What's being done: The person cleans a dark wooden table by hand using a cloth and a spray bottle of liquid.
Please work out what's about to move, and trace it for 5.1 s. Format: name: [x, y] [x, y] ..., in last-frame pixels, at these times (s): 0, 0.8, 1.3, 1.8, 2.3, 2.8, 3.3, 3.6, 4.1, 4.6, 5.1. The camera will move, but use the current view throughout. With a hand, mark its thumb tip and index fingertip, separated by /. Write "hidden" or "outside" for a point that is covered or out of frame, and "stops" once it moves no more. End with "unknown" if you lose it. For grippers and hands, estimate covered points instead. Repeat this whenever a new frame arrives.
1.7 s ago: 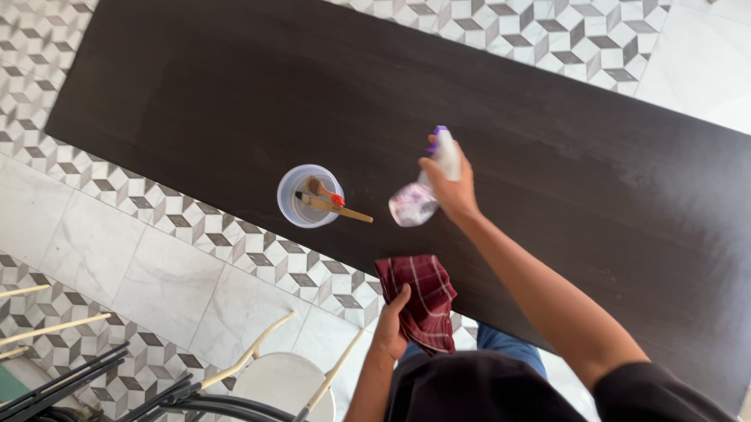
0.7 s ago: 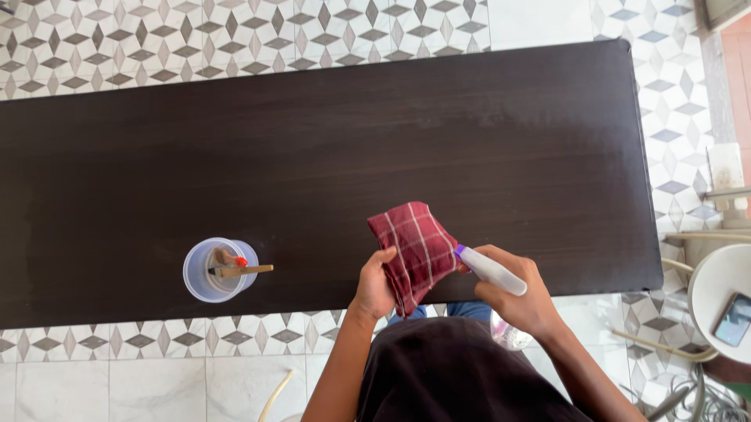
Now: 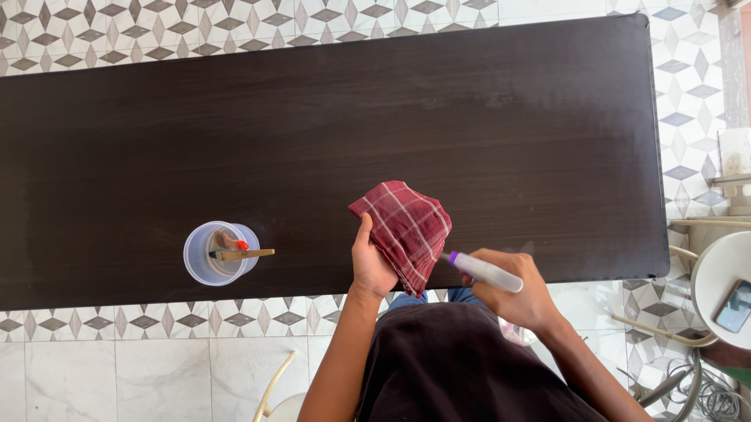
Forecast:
red plaid cloth: [404, 230] [392, 224] [393, 230] [383, 256] [365, 265] [347, 260] [335, 273] [327, 287] [312, 250] [366, 239] [351, 225]
clear spray bottle with purple and white trigger head: [499, 293] [506, 301] [498, 306] [450, 242] [401, 145] [379, 29] [205, 125] [134, 153] [118, 169] stops
left hand: [363, 214]/[396, 204] [347, 212]/[380, 197] [350, 216]/[383, 202] [352, 241]/[377, 226] [337, 256]/[360, 242] [322, 257]/[343, 241] [315, 273]/[335, 255] [310, 288]/[331, 269] [331, 259]/[334, 251] [391, 262]/[365, 237] [369, 221]/[324, 216]
right hand: [480, 285]/[465, 272] [490, 299]/[476, 287] [481, 300]/[466, 288] [448, 236]/[451, 209] [416, 146]/[422, 124] [393, 28]/[403, 7] [239, 116]/[235, 96] [168, 143]/[159, 124] [263, 147]/[265, 124] [476, 219]/[478, 207] [467, 221]/[476, 200]

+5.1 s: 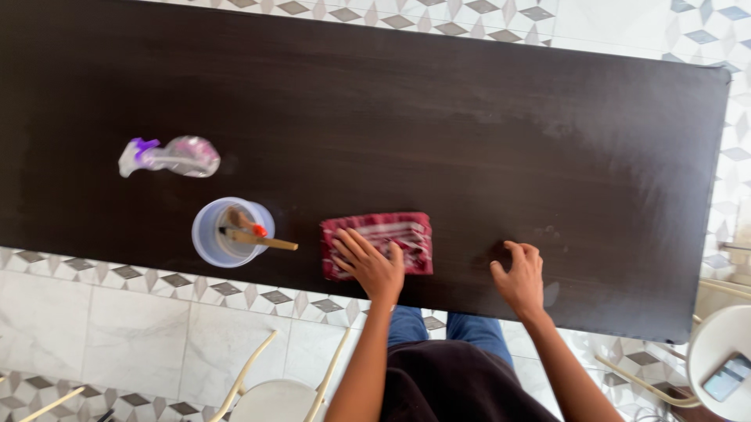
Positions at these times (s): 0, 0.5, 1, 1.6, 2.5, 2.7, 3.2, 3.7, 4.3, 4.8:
red plaid cloth: [377, 245] [366, 203] [365, 195] [365, 195] [365, 195] [365, 195] [365, 195] [378, 201] [384, 240] [371, 194]
clear spray bottle with purple and white trigger head: [171, 157] [171, 157] [171, 157] [171, 157] [139, 163] [154, 167] [186, 162] stops
left hand: [393, 242]/[349, 228] [381, 208]/[344, 188] [371, 243]/[359, 223] [177, 178]/[178, 187] [197, 167]/[172, 160] [205, 174]/[175, 160] [267, 226]/[234, 210] [404, 213]/[381, 188] [390, 231]/[347, 241] [390, 183]/[355, 168]
right hand: [494, 263]/[507, 243] [491, 260]/[503, 239] [450, 238]/[452, 214] [235, 200]/[229, 173] [264, 185]/[265, 158] [339, 199]/[343, 176] [452, 247]/[461, 226] [487, 269]/[491, 241] [491, 261]/[496, 230] [483, 254]/[487, 218]

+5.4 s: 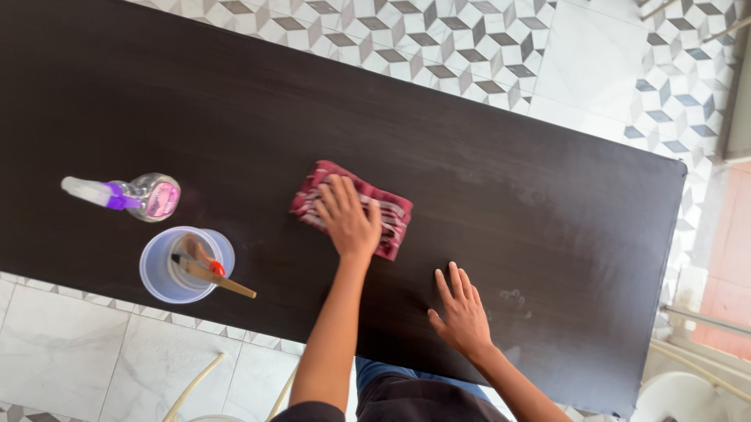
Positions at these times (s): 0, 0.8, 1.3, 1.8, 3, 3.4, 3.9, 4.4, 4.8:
red plaid cloth: [352, 210] [388, 236] [359, 202] [331, 246] [367, 317] [340, 280] [308, 306] [403, 329] [401, 338]
left hand: [372, 204]/[341, 181] [404, 230]/[382, 202] [390, 195]/[353, 172] [358, 235]/[325, 216] [389, 307]/[360, 282] [360, 276]/[329, 253] [328, 302]/[293, 286] [426, 330]/[392, 305] [357, 328]/[342, 296]
right hand: [430, 312]/[440, 271] [434, 312]/[442, 270] [448, 313]/[458, 272] [448, 314]/[459, 272] [452, 316]/[464, 274] [453, 317]/[464, 275] [451, 317]/[462, 276] [456, 315]/[466, 276] [428, 343]/[444, 312]

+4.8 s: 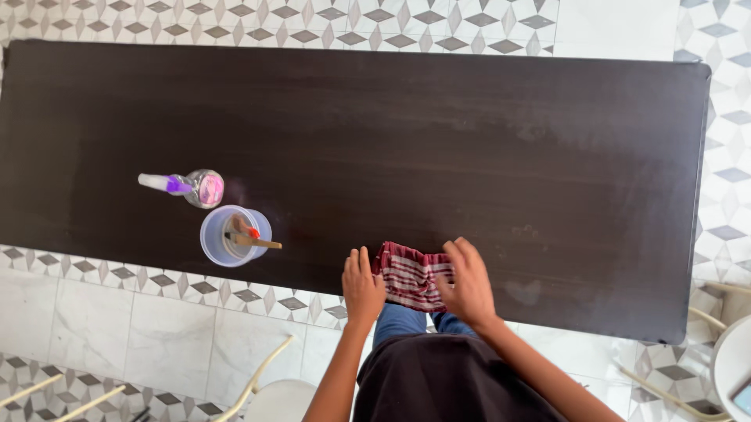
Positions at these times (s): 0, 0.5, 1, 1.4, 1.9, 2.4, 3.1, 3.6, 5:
red plaid cloth: [415, 277] [426, 280] [418, 265] [455, 267] [455, 239] [445, 290] [440, 254] [409, 216] [447, 203]
left hand: [380, 277]/[362, 249] [374, 285]/[350, 242] [372, 292]/[356, 242] [376, 289]/[352, 239] [377, 289]/[356, 239] [377, 279]/[356, 234] [374, 275]/[356, 227] stops
right hand: [440, 279]/[451, 248] [417, 286]/[442, 256] [387, 267]/[422, 237] [436, 265]/[459, 239] [429, 238]/[473, 218] [430, 292]/[444, 263] [424, 260]/[438, 231] [391, 223]/[405, 192] [431, 207]/[444, 177]

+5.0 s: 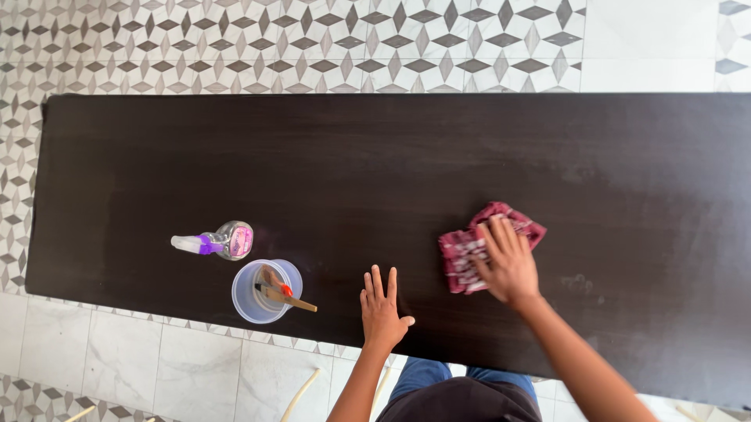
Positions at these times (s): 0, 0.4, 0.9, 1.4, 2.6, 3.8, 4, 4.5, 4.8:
red plaid cloth: [490, 246] [491, 215] [530, 254] [518, 333] [497, 335] [576, 316] [530, 312] [593, 330] [534, 303]
left hand: [412, 320]/[391, 269] [430, 341]/[416, 286] [428, 348]/[416, 292] [428, 348]/[415, 295] [435, 346]/[421, 293] [446, 352]/[436, 298] [453, 344]/[436, 294] [466, 331]/[442, 278] [465, 331]/[442, 279]
right hand: [472, 250]/[486, 218] [469, 223]/[487, 192] [504, 254]/[530, 227] [497, 337]/[514, 305] [478, 340]/[498, 313] [551, 315]/[585, 295] [513, 316]/[534, 290] [570, 334]/[593, 306] [518, 310]/[532, 278]

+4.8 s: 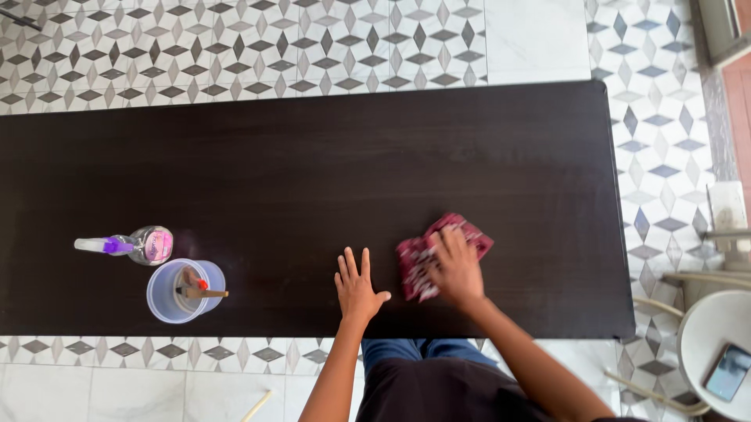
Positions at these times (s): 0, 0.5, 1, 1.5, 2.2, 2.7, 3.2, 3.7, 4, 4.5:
red plaid cloth: [442, 257] [474, 244] [439, 242] [411, 181] [425, 189] [489, 224] [444, 289] [466, 260] [472, 311] [485, 275]
left hand: [388, 294]/[363, 248] [392, 284]/[364, 239] [390, 280]/[363, 233] [390, 278]/[362, 232] [394, 280]/[365, 234] [392, 285]/[366, 236] [392, 290]/[372, 240] [392, 290]/[372, 241] [396, 292]/[373, 243] [409, 298]/[387, 246]
right hand: [429, 265]/[438, 234] [457, 252]/[467, 220] [427, 249]/[432, 217] [398, 191]/[407, 161] [416, 199]/[419, 170] [473, 232]/[484, 201] [437, 301]/[435, 268] [451, 273]/[460, 242] [462, 328]/[464, 293] [461, 278]/[486, 248]

